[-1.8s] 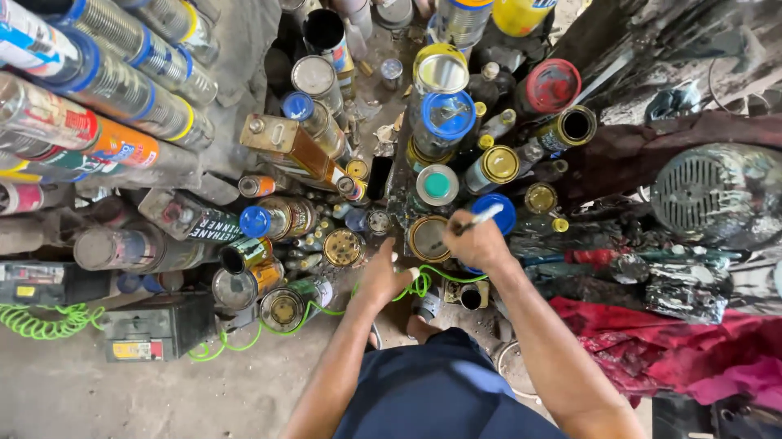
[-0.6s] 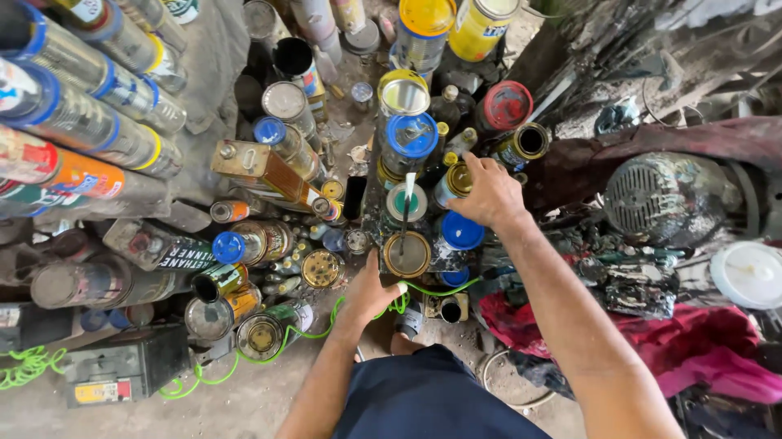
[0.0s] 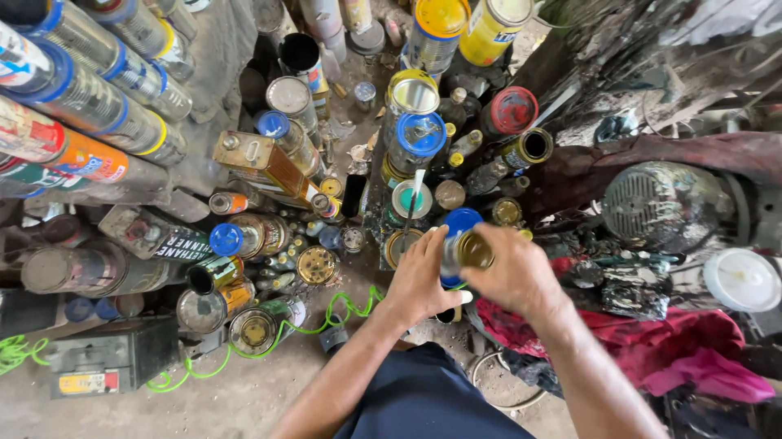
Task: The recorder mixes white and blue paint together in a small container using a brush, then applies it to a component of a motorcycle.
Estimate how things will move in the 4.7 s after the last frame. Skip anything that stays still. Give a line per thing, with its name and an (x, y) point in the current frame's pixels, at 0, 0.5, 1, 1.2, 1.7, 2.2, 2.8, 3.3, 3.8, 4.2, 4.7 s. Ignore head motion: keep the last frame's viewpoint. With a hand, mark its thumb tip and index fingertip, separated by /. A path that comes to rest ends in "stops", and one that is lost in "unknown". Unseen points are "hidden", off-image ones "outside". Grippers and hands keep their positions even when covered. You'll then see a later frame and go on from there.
small gold-rimmed tin: (467, 252) (433, 319) (398, 293) (388, 284) (379, 267) (390, 275) (391, 278) (393, 269) (391, 266) (390, 266) (393, 276)
small gold tin lid: (477, 250) (440, 321) (464, 296) (482, 294) (481, 310) (482, 307) (478, 307) (477, 310) (475, 306) (475, 303) (468, 298)
left hand: (460, 295)/(439, 230) (428, 342)/(434, 299) (403, 313)/(393, 265) (393, 302)/(385, 258) (380, 290)/(372, 248) (398, 298)/(381, 255) (397, 297)/(398, 263) (399, 285)/(390, 256) (399, 281)/(387, 253) (398, 282)/(387, 254) (401, 296)/(396, 253)
right hand: (467, 269)/(479, 223) (427, 343)/(446, 304) (437, 298)/(458, 276) (458, 294)/(480, 281) (466, 307)/(487, 302) (469, 305)/(487, 299) (470, 302)/(485, 299) (470, 303)/(483, 304) (471, 300)/(482, 298) stops

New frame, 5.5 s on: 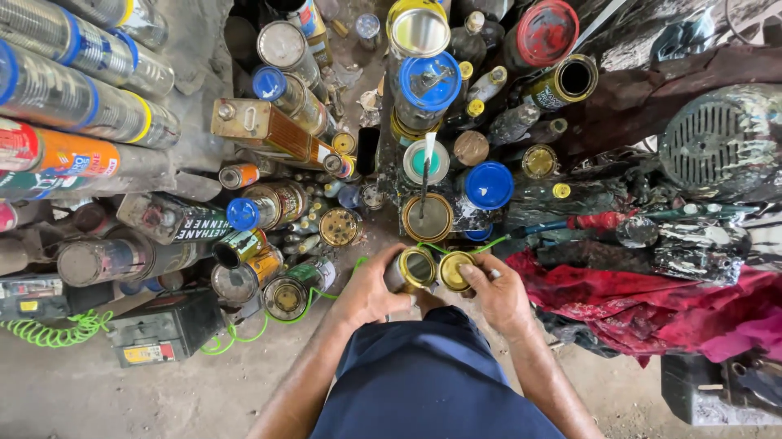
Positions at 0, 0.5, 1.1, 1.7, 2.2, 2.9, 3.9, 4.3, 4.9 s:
stirring stick with white end: (426, 173) (426, 173) (426, 173) (426, 173) (426, 173) (426, 173) (426, 173) (426, 173) (436, 160)
small gold-rimmed tin: (412, 270) (409, 225) (420, 215) (425, 240) (403, 271) (449, 251) (492, 119) (477, 121) (469, 124)
small gold tin lid: (457, 271) (478, 270) (501, 242) (441, 229) (410, 268) (459, 253) (500, 114) (483, 115) (476, 117)
left hand: (413, 296)/(412, 247) (414, 248)/(409, 216) (425, 238)/(412, 210) (425, 264)/(420, 216) (405, 298)/(398, 249) (448, 265)/(434, 225) (401, 252)/(397, 238) (405, 226)/(388, 209) (419, 179)/(411, 126)
right hand: (465, 269)/(460, 262) (482, 267)/(481, 261) (503, 242)/(500, 235) (445, 227)/(444, 218) (418, 264)/(414, 249) (466, 254)/(454, 225) (472, 138)/(503, 99) (466, 145)/(504, 96) (428, 163)/(439, 151)

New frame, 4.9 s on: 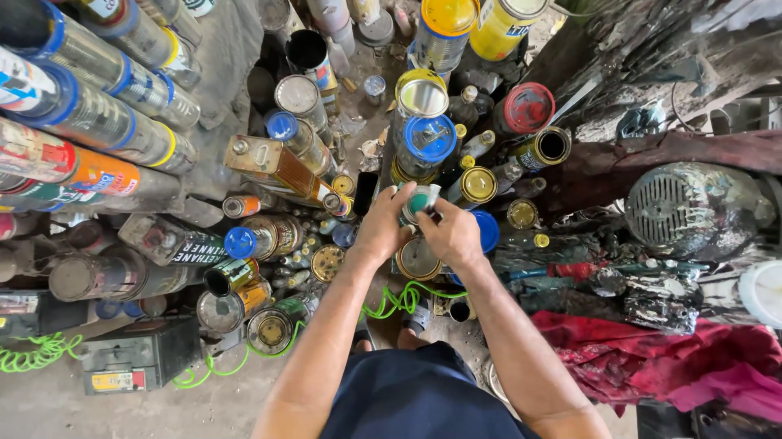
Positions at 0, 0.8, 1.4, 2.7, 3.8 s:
stirring stick with white end: (426, 216) (456, 234) stops
green urethane thinner can: (414, 205) (351, 205) (302, 290) (266, 351) (311, 340)
green screw cap: (418, 202) (349, 204) (301, 285) (266, 351) (323, 346)
left hand: (409, 229)/(405, 182) (374, 225)/(343, 177) (332, 314)/(307, 257) (282, 380)/(275, 321) (330, 371)/(326, 307)
right hand: (419, 217)/(430, 207) (369, 274)/(390, 223) (332, 305)/(337, 262) (284, 355)/(259, 330) (327, 358)/(318, 322)

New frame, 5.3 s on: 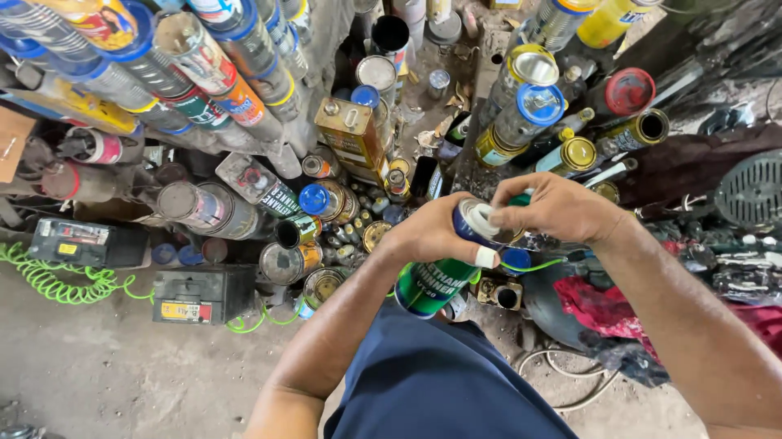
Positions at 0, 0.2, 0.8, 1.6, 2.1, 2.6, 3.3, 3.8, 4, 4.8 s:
green urethane thinner can: (450, 259) (452, 246) (445, 211) (444, 184) (446, 176) (456, 184) (482, 220) (484, 227) (485, 227) (487, 219)
green screw cap: (520, 199) (521, 190) hidden hidden (491, 198) (505, 205) (514, 261) (503, 269) hidden hidden
small white inner spout seal: (487, 218) (491, 209) (463, 209) (455, 180) (466, 191) (490, 192) (489, 253) (487, 252) hidden hidden
left hand: (490, 263)/(486, 219) (493, 254)/(479, 204) (468, 245)/(459, 186) (467, 211)/(450, 165) (467, 203)/(446, 154) (477, 213)/(457, 160) (494, 248)/(486, 196) (492, 249)/(490, 211) (494, 246)/(489, 213) (499, 236)/(487, 208)
right hand: (492, 225)/(495, 222) (491, 207)/(496, 213) (463, 220)/(469, 220) (449, 192)/(454, 187) (466, 192)/(471, 197) (504, 182)/(506, 189) (488, 252)/(490, 251) (484, 261)/(486, 255) (481, 260)/(484, 254) (491, 246)/(494, 240)

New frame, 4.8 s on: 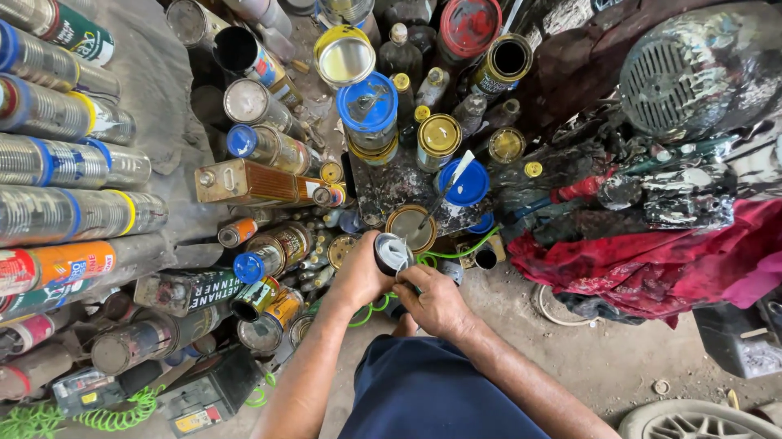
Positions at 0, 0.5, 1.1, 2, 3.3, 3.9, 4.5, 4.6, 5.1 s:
green urethane thinner can: (389, 257) (387, 261) (384, 264) (383, 265) (397, 263) (383, 284) (373, 295) stops
green screw cap: hidden hidden hidden hidden (420, 303) (431, 281) (365, 303) stops
left hand: (406, 272)/(387, 243) (406, 274)/(383, 245) (404, 274)/(377, 246) (403, 275)/(373, 248) (411, 279)/(387, 245) (393, 315)/(367, 267) (383, 327)/(363, 285) (382, 331)/(359, 286) (379, 323)/(356, 285)
right hand: (397, 289)/(399, 280) (400, 288)/(403, 278) (400, 287)/(401, 277) (398, 289)/(400, 274) (400, 306)/(401, 291) (419, 294)/(414, 273) (353, 326)/(357, 280) (350, 326)/(356, 277) (373, 316)/(353, 286)

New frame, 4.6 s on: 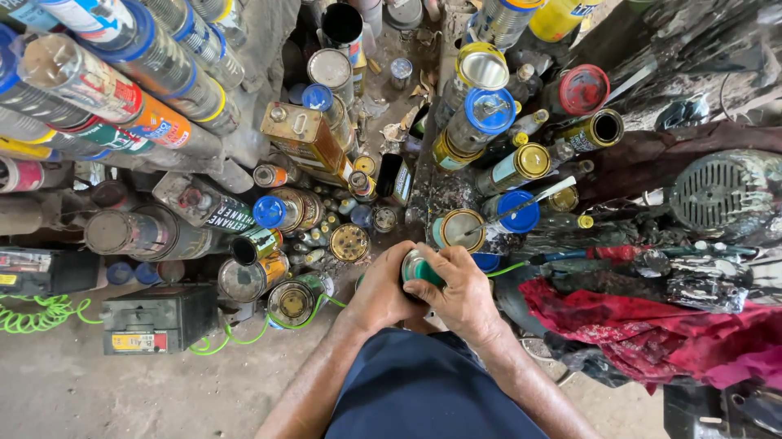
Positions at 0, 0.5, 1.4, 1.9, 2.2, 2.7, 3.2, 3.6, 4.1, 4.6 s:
stirring stick with white end: (523, 205) (523, 205) (526, 217) (512, 237) (511, 233) (505, 241) (492, 233) (493, 232) (488, 236) (493, 226)
green urethane thinner can: (415, 271) (415, 271) (460, 168) (481, 174) (483, 176) (483, 176) (473, 175) stops
green screw cap: (425, 272) (423, 270) (467, 163) (488, 168) (490, 170) (488, 171) (482, 168) stops
left hand: (428, 303)/(419, 256) (426, 296)/(419, 254) (471, 194)/(459, 143) (491, 200)/(477, 147) (492, 204)/(482, 152) (485, 202)/(474, 148) (394, 247)/(379, 222) (303, 365)/(292, 353) (308, 338)/(301, 342) (301, 363)/(300, 364)
right hand: (406, 287)/(423, 245) (426, 286)/(419, 251) (493, 220)/(497, 216) (485, 235)/(485, 229) (485, 232)/(486, 227) (483, 236)/(485, 233) (474, 231)/(475, 227) (477, 229)/(479, 224) (469, 233)/(472, 228) (473, 224)/(475, 222)

